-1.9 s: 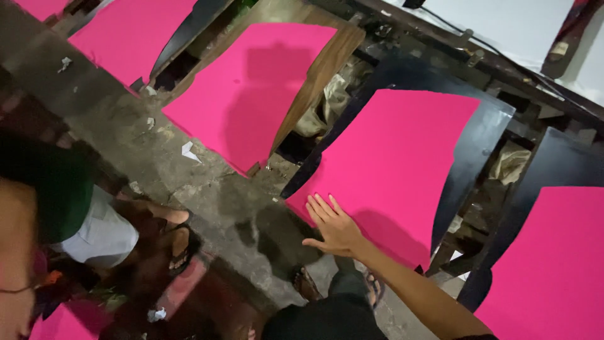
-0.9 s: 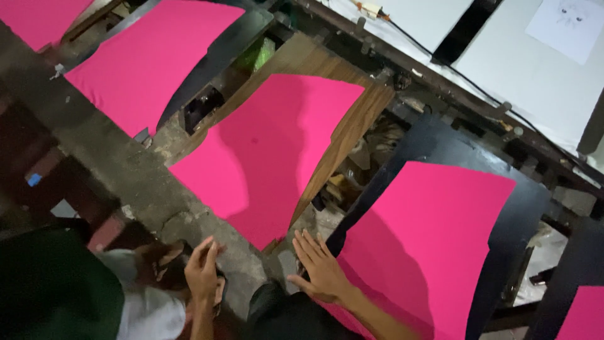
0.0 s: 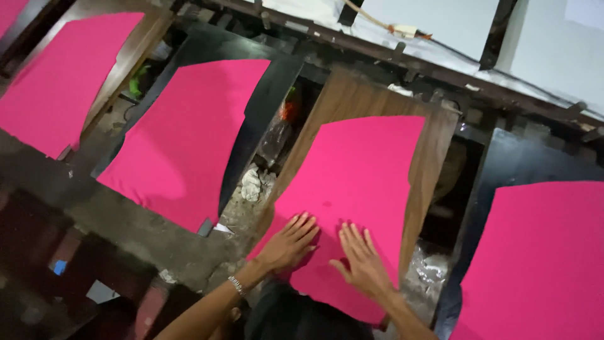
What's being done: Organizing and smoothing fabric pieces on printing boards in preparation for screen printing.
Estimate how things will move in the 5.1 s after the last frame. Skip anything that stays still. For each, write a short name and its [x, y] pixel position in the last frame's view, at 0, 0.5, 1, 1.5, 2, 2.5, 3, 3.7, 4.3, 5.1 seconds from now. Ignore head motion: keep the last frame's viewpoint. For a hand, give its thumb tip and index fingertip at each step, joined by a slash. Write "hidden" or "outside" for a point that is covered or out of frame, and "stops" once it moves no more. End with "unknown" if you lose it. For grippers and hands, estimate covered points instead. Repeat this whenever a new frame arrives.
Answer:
pink fabric piece: [64, 80] [64, 80] [64, 80] [64, 80] [64, 80] [64, 80] [64, 80] [64, 80] [64, 80] [6, 44]
left hand: [315, 246]/[319, 226] [314, 213]/[313, 189] [311, 212]/[310, 191] [294, 217]/[302, 196] [161, 170]/[165, 151] [149, 147]/[158, 131] [162, 138]/[174, 124] [209, 85]/[220, 72] [106, 70]/[112, 54] outside
right hand: [330, 259]/[340, 228] [340, 218]/[356, 193] [351, 196]/[372, 176] [298, 278]/[309, 250] [150, 202]/[173, 178] [139, 164]/[169, 147] [161, 147]/[179, 127] [205, 85]/[220, 67] [129, 82]/[138, 62] outside

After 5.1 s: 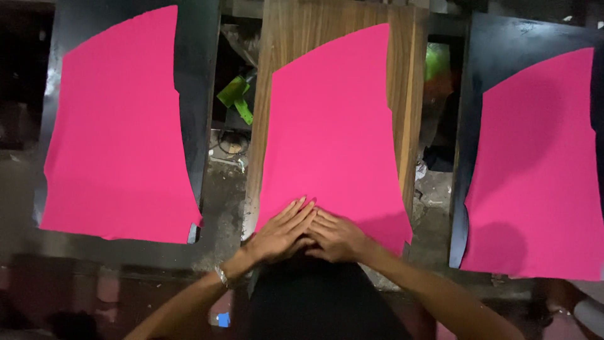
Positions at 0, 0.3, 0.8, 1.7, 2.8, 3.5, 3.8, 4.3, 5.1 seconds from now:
pink fabric piece: [330, 146] [331, 140] [338, 111] [420, 62] [353, 201] [380, 174] [410, 114] [431, 68] [394, 162]
left hand: [314, 239]/[320, 213] [321, 202]/[328, 174] [336, 122]/[347, 96] [353, 71]/[361, 50] [321, 239]/[320, 203] [336, 166]/[347, 134] [348, 115]/[359, 82] [356, 81]/[366, 51] [336, 162]/[341, 128]
right hand: [305, 251]/[303, 227] [309, 214]/[307, 186] [325, 138]/[325, 109] [343, 81]/[347, 65] [301, 243]/[305, 198] [322, 166]/[325, 131] [341, 109]/[343, 86] [352, 72]/[355, 51] [320, 160]/[322, 125]

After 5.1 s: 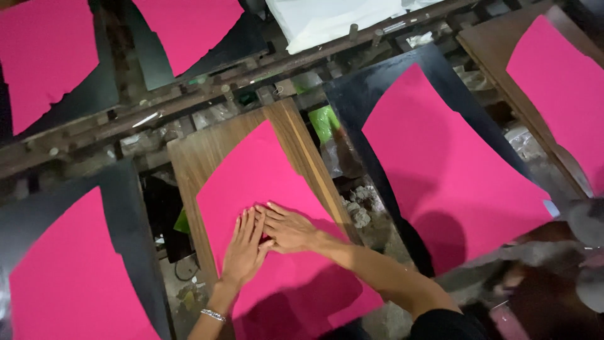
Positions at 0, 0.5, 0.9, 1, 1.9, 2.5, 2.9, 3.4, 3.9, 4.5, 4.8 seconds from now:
pink fabric piece: [276, 236] [275, 234] [279, 236] [277, 235] [274, 235] [277, 233] [279, 241] [282, 243] [281, 221] [324, 231] [324, 231]
left hand: [273, 243]/[263, 213] [288, 330]/[270, 302] outside/[270, 312] outside/[269, 300] [262, 208]/[251, 183] [261, 199]/[254, 179] [255, 197]/[253, 182] [253, 167]/[249, 153] [269, 263]/[245, 241] outside outside
right hand: [261, 247]/[248, 218] [274, 338]/[266, 299] outside/[269, 322] outside/[269, 311] [255, 211]/[248, 189] [272, 213]/[277, 179] [255, 209]/[255, 187] [254, 173]/[251, 151] [285, 258]/[302, 230] [233, 316]/[242, 301] [228, 273]/[236, 272]

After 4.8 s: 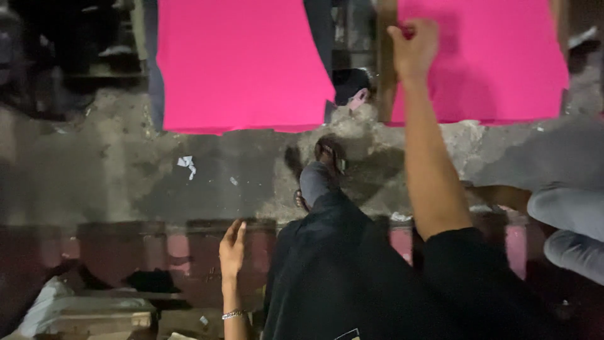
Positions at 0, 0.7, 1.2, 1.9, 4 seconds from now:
pink fabric piece: [241, 57] [241, 57] [241, 57] [243, 30] [241, 9]
left hand: [246, 225]/[240, 219] [153, 105]/[161, 99] [155, 53]/[156, 48] [164, 50]/[159, 53] outside
right hand: [392, 26]/[403, 26] [415, 56]/[417, 38] [420, 45]/[422, 39] [423, 51]/[422, 41] unknown

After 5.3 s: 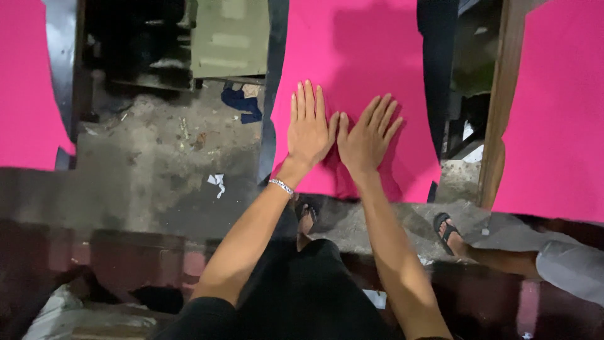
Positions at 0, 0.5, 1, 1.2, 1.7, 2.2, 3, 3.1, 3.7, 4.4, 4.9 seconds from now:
left hand: [340, 113]/[320, 86] outside outside outside [322, 118]/[294, 89] [295, 192]/[276, 157] outside outside outside outside outside
right hand: [344, 114]/[379, 97] [361, 5]/outside outside outside [369, 132]/[412, 129] [369, 186]/[403, 195] outside outside outside outside outside

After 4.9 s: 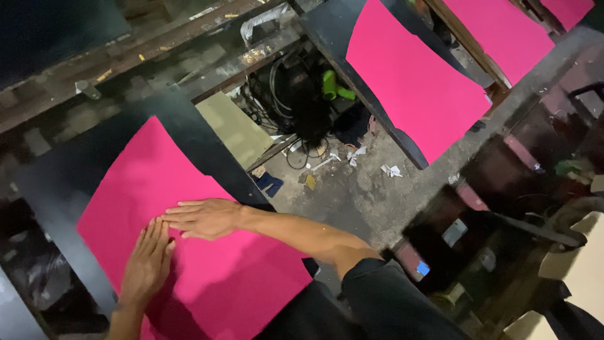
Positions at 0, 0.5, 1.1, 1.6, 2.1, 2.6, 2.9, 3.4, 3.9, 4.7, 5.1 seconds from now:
left hand: [171, 246]/[167, 224] [160, 194]/[152, 179] [143, 169]/[132, 152] [138, 160]/[126, 143] [139, 164]/[123, 150] [186, 255]/[160, 243] [210, 306]/[184, 292] outside outside outside outside
right hand: [184, 237]/[165, 222] [156, 194]/[139, 184] [146, 170]/[131, 157] [149, 168]/[137, 151] [146, 162]/[137, 138] [190, 252]/[185, 223] [212, 299]/[212, 265] [234, 314]/[239, 280] outside outside outside

